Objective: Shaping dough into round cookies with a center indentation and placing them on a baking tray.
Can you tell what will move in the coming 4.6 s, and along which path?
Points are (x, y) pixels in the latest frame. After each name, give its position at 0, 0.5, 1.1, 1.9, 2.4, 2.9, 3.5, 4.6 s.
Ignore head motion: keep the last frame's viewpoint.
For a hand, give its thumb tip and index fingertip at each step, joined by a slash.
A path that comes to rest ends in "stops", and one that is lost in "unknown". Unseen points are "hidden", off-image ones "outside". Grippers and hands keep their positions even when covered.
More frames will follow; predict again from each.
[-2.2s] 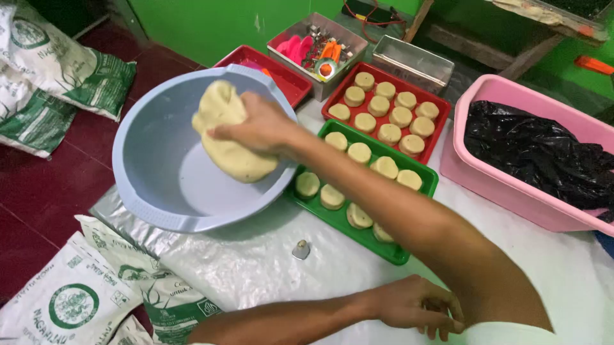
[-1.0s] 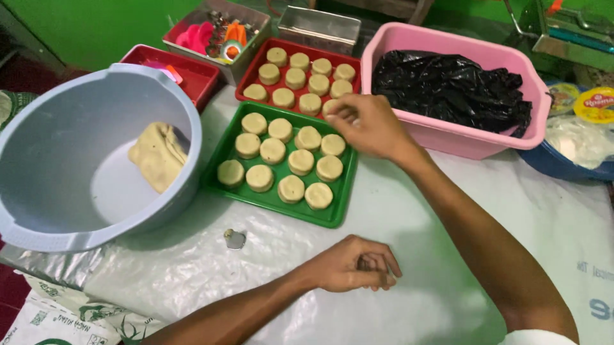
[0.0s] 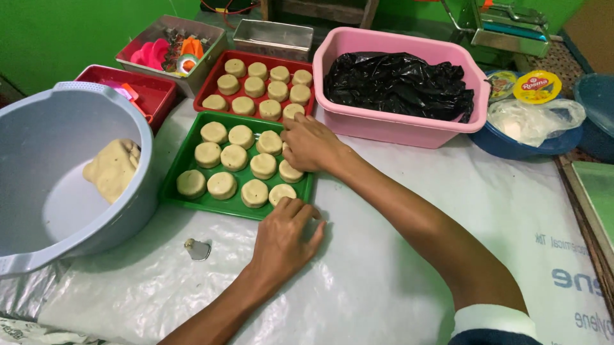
round dough piece: (287, 148) (288, 149) (294, 149) (387, 177) (389, 185) (388, 199) (394, 204) (379, 194)
left hand: (320, 223)/(315, 219) (306, 215)/(311, 217) (307, 216)/(312, 217) (366, 193)/(349, 183) (387, 188)/(382, 190) (394, 194)/(374, 168) (405, 226)/(385, 164) (408, 212)/(391, 179)
right hand: (288, 148)/(293, 144) (288, 153)/(294, 147) (295, 156)/(299, 145) (391, 178)/(389, 155) (380, 204)/(385, 163) (373, 212)/(376, 180) (378, 211)/(380, 197) (377, 202)/(379, 184)

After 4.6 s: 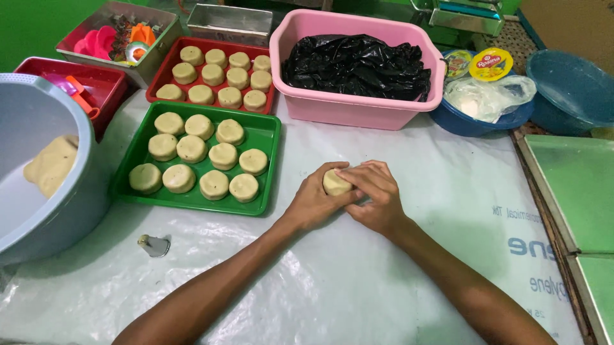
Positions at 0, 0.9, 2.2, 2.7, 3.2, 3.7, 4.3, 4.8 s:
round dough piece: (337, 182) (338, 191) (352, 194) (351, 191) (352, 197) (356, 209) (355, 207) (354, 204)
metal piping nozzle: (154, 245) (154, 245) (154, 245) (154, 245) (154, 245) (145, 253) (230, 190) (387, 141)
left hand: (367, 198)/(352, 166) (361, 208)/(347, 158) (359, 198)/(334, 150) (359, 205)/(338, 155) (369, 216)/(358, 189) (357, 223)/(354, 200) (370, 208)/(366, 192) (361, 219)/(360, 189)
right hand: (336, 190)/(336, 172) (338, 195)/(329, 181) (333, 202)/(342, 175) (333, 203)/(339, 173) (316, 170)/(315, 159) (138, 263)/(133, 246) (234, 188)/(234, 177) (398, 148)/(392, 141)

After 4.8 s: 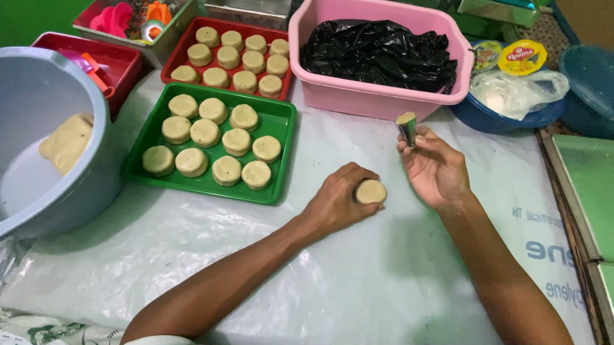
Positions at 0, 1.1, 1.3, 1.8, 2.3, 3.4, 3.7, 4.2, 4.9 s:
round dough piece: (370, 193) (375, 180) (372, 179) (363, 178) (359, 178) stops
metal piping nozzle: (408, 129) (400, 152) (398, 150) (388, 159) (368, 167) (365, 171) stops
left hand: (376, 208)/(376, 177) (380, 191)/(377, 170) (380, 200)/(376, 168) (374, 195)/(358, 151) (360, 196)/(351, 149) stops
right hand: (420, 137)/(414, 130) (394, 154)/(393, 136) (398, 158)/(397, 139) (399, 166)/(390, 145) (376, 173)/(368, 158) (369, 176)/(376, 167) (370, 182)/(376, 175) (372, 183)/(369, 175) (372, 181)/(367, 170)

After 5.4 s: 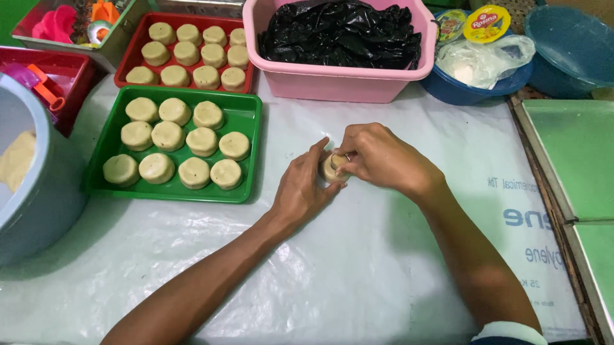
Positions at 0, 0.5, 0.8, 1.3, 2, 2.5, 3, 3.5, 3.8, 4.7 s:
metal piping nozzle: (339, 160) (338, 162) (338, 162) (339, 162) (341, 159) (377, 139) (375, 139) (381, 154) (378, 170) (373, 180)
left hand: (339, 187)/(327, 141) (341, 185)/(329, 142) (339, 185)/(325, 140) (340, 186)/(326, 139) (341, 189)/(326, 138) (351, 188)/(351, 148) (355, 191)/(351, 151) (350, 191)/(352, 149) (348, 184)/(348, 152) (321, 160)/(319, 142)
right hand: (347, 169)/(344, 160) (343, 172)/(336, 158) (342, 172)/(344, 164) (342, 171)/(342, 161) (342, 170)/(350, 160) (380, 148)/(385, 135) (379, 149)/(386, 134) (383, 162)/(392, 153) (381, 170)/(384, 167) (352, 161)/(353, 159)

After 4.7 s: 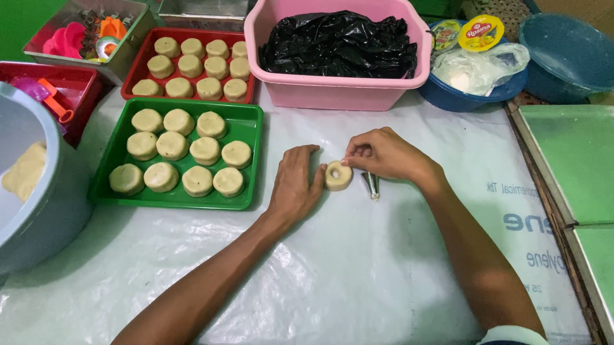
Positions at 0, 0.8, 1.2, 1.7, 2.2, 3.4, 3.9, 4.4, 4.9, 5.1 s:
round dough piece: (337, 175) (337, 176) (337, 174) (337, 176) (339, 178) (358, 152) (504, 105) (553, 118) (531, 123) (530, 124)
left hand: (321, 167)/(318, 149) (324, 166)/(317, 148) (322, 167)/(316, 150) (328, 172)/(320, 160) (329, 175)/(329, 165) (350, 163)/(316, 121) (446, 169)/(440, 138) (532, 188)/(524, 168) (584, 156)/(539, 126) (565, 160)/(534, 126)
right hand: (350, 167)/(352, 165) (352, 167)/(349, 167) (352, 173)/(354, 165) (351, 173)/(348, 166) (344, 177)/(342, 164) (365, 152)/(362, 140) (541, 88)/(524, 85) (576, 97)/(571, 107) (553, 109)/(552, 111) (556, 115)/(556, 110)

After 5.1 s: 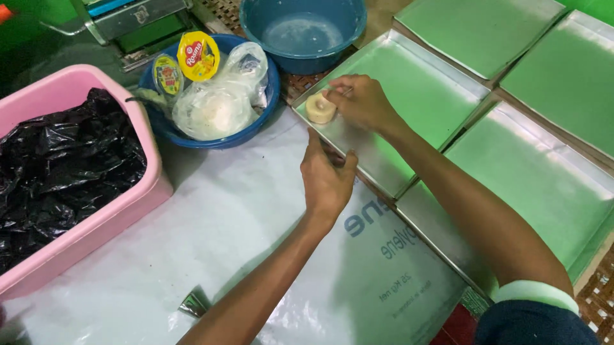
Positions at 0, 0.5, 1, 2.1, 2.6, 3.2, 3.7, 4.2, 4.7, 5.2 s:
left hand: (352, 156)/(311, 130) (358, 152)/(315, 126) (379, 177)/(374, 156) (392, 191)/(397, 183) (345, 271)/(351, 226) outside outside outside outside outside
right hand: (326, 101)/(325, 92) (346, 102)/(344, 90) (433, 214)/(441, 200) (418, 220)/(418, 216) (339, 282)/(351, 277) outside outside outside outside outside

